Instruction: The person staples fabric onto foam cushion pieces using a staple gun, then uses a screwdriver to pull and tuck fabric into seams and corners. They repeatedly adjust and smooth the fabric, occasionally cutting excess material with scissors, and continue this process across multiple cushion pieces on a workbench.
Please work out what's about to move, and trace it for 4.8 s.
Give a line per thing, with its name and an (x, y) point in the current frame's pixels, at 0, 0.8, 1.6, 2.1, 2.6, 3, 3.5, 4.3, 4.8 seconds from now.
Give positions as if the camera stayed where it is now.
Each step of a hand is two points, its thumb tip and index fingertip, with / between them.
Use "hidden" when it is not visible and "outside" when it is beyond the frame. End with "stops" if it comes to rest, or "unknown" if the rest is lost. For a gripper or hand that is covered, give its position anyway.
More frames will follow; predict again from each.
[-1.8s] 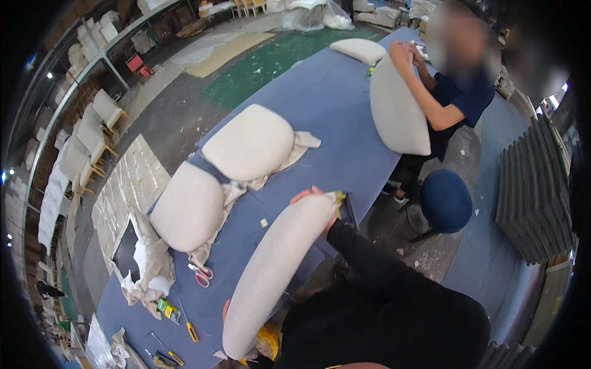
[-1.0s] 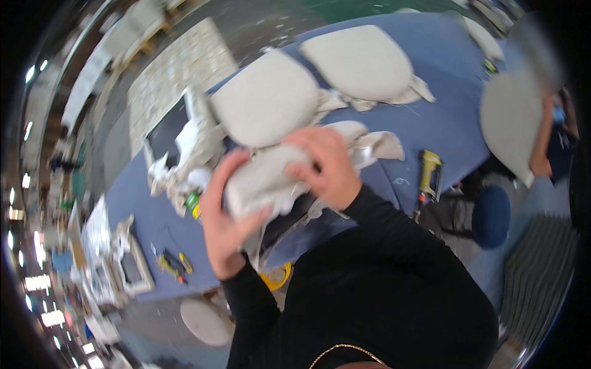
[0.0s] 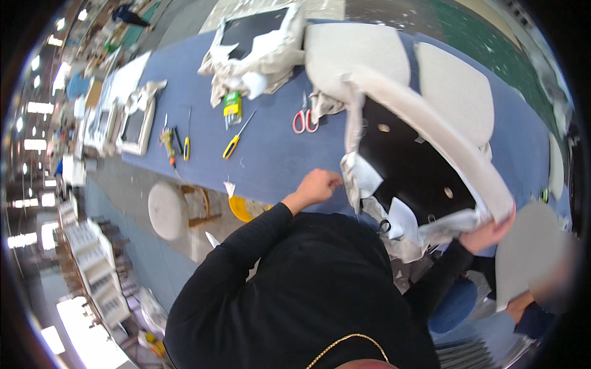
beige seat cushion with black underside: (420, 166) (431, 169) (420, 137) (429, 135) (416, 113) (397, 96) (397, 95) (393, 93) (391, 94)
yellow-handled screwdriver: (236, 139) (256, 133) (410, 149) (428, 137) (403, 96) (392, 92) (384, 72) (395, 86) (386, 79)
left hand: (333, 184)/(339, 182) (264, 145)/(259, 138) (388, 167)/(389, 149) (392, 151)/(402, 127) (381, 107)/(385, 88) (366, 113)/(372, 92) (361, 79)/(370, 68) (374, 108)/(377, 87) (352, 96)/(365, 78)
right hand: (501, 210)/(511, 201) (507, 189)/(511, 185) (468, 116)/(475, 99) (475, 116)/(480, 101) (458, 94)/(464, 81) (445, 78)/(451, 66) (439, 72)/(448, 61) (443, 72)/(445, 60) (439, 78)/(441, 58)

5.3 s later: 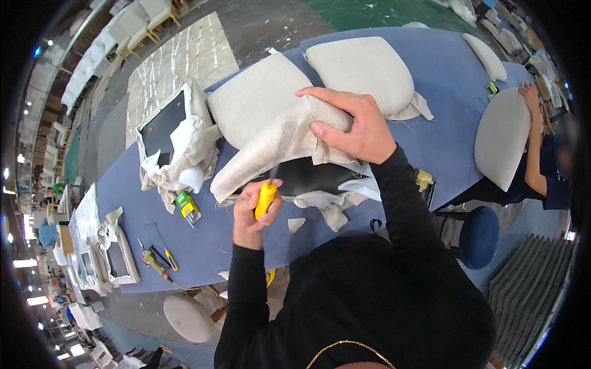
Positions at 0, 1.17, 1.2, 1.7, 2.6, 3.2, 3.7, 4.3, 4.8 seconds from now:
beige seat cushion with black underside: (295, 161) (336, 192) (340, 190) (364, 179) (328, 169) (286, 169) (285, 163) (338, 160) (327, 170)
yellow-handled screwdriver: (269, 189) (216, 225) (216, 225) (216, 225) (216, 225) (225, 220) (303, 208) (312, 161) (272, 236)
small tuft of white stuffing: hidden hidden hidden hidden (267, 223) (233, 218) (233, 218) hidden hidden
left hand: (250, 196)/(276, 182) (327, 125)/(327, 113) (330, 122)/(330, 111) (364, 111)/(360, 108) (269, 228)/(273, 230) (236, 226)/(234, 223) (333, 168)/(325, 154) (317, 122)/(311, 101) (232, 213)/(217, 211)
right hand: (319, 129)/(305, 95) (346, 139)/(351, 114) (351, 138)/(357, 114) (402, 113)/(394, 115) (438, 102)/(430, 99) (339, 82)/(341, 89) (312, 88)/(314, 90) (323, 77)/(324, 84) (357, 126)/(362, 130)

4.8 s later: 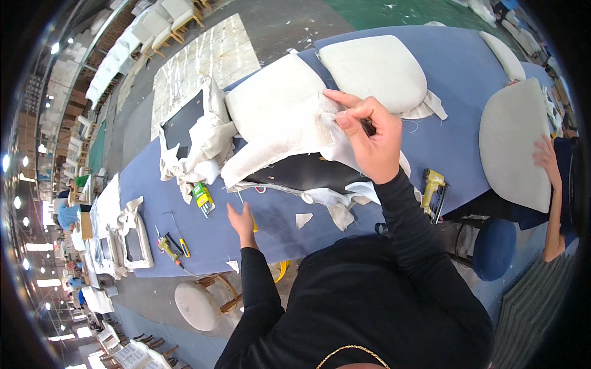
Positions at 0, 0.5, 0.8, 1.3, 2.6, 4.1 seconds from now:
beige seat cushion with black underside: (309, 159) (321, 167) (339, 161) (337, 176) (337, 198) (293, 240)
left hand: (244, 203)/(230, 201) (312, 152)/(311, 128) (314, 162)/(317, 142) (314, 193)/(318, 173) (324, 223)/(334, 210) (223, 305)/(197, 258)
right hand: (337, 116)/(346, 121) (328, 201)/(342, 192) (365, 155)/(315, 187) (356, 176)/(316, 198) (353, 202)/(325, 179) (349, 199)/(340, 182)

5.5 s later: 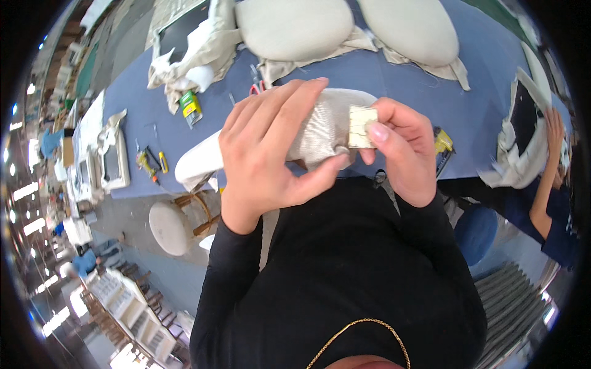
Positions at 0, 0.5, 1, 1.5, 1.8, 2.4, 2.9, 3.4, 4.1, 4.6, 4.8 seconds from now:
beige seat cushion with black underside: (309, 134) (253, 167) (260, 165) (230, 115) (218, 120) (305, 158) (341, 143) (343, 141) (321, 135) (310, 127) (319, 140)
beige seat cushion with loose fabric: (295, 30) (295, 30) (295, 30) (295, 30) (295, 30) (295, 30) (299, 16) outside (84, 162) (96, 182) (96, 182)
small pale square block: (362, 126) (312, 159) (312, 169) (360, 145) (388, 134) hidden hidden hidden hidden hidden hidden
left hand: (338, 155)/(317, 85) (281, 187)/(265, 123) (288, 187)/(279, 128) (175, 122)/(161, 101) (180, 131)/(163, 110) (307, 86)/(306, 73) (273, 30)/(280, 39) outside (85, 197)/(87, 191) (123, 158)/(126, 156) (128, 135)/(131, 133)
right hand: (374, 124)/(363, 136) (298, 163)/(304, 172) (302, 173)/(320, 174) (360, 139)/(363, 148) (389, 131)/(387, 138) (400, 108)/(377, 102) (413, 123)/(408, 112) (436, 113)/(408, 107) (379, 55)/(379, 46) (351, 43)/(354, 37) (371, 56)/(376, 51)

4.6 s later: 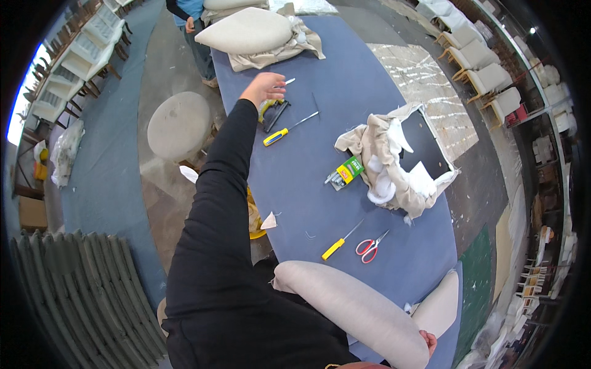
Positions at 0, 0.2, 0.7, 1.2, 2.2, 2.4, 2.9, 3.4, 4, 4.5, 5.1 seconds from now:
beige seat cushion with black underside: (356, 312) (347, 320) (391, 327) (417, 360) (417, 350) (398, 342) (403, 356) (392, 365) (404, 358) (420, 347) (416, 331)
yellow pneumatic staple gun: outside outside outside outside outside outside outside outside outside outside (342, 363)
small pale square block: hidden hidden hidden (385, 362) (385, 362) (387, 355) (391, 340) outside outside (380, 348) (356, 327)
left hand: (283, 77)/(284, 78) (328, 103)/(327, 104) (399, 360)/(435, 341) (407, 358)/(429, 362) (423, 341)/(439, 328) (427, 347)/(441, 310) (398, 363)/(420, 343) outside/(405, 363) (397, 368)/(419, 353) (420, 351)/(435, 333) (446, 317)/(454, 297)
right hand: (422, 336)/(425, 332) (414, 343)/(417, 343) (436, 332)/(428, 321) (424, 364)/(433, 354) (422, 358)/(435, 347) (385, 329)/(395, 323) (392, 342)/(389, 339) outside outside (386, 337)/(379, 340) (344, 357)/(353, 363)

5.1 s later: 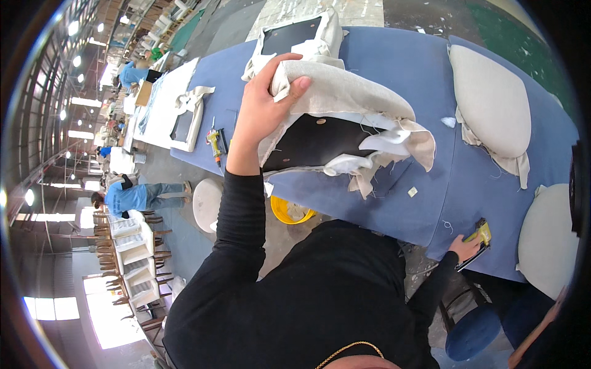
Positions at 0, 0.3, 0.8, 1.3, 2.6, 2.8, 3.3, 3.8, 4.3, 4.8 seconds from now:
beige seat cushion with black underside: (342, 125) (361, 128) (352, 113) (345, 108) (319, 138) (314, 142) (365, 191) (418, 173) (392, 177) (413, 162)
yellow-handled screwdriver: (323, 156) (323, 156) (323, 156) (323, 156) (323, 156) (323, 156) (323, 156) (323, 156) (323, 156) (313, 146)
yellow pneumatic staple gun: (475, 242) (474, 241) (396, 164) (376, 165) (471, 208) (472, 221) (441, 246) (441, 246) (441, 246) hidden
left hand: (311, 78)/(299, 63) (335, 80)/(318, 64) (375, 85)/(354, 65) (351, 97)/(345, 71) (318, 124)/(306, 92) (326, 141)/(317, 99) (241, 141)/(250, 134) (274, 93)/(334, 95) (360, 110)/(359, 106) (317, 157)/(309, 149)
right hand: (465, 235)/(480, 231) (469, 239)/(488, 238) (390, 145)/(370, 142) (365, 152)/(349, 148) (452, 209)/(459, 199) (461, 216)/(478, 202) (444, 200)/(453, 180) (489, 256)/(506, 229) (446, 180)/(482, 144) (471, 142)/(494, 129)

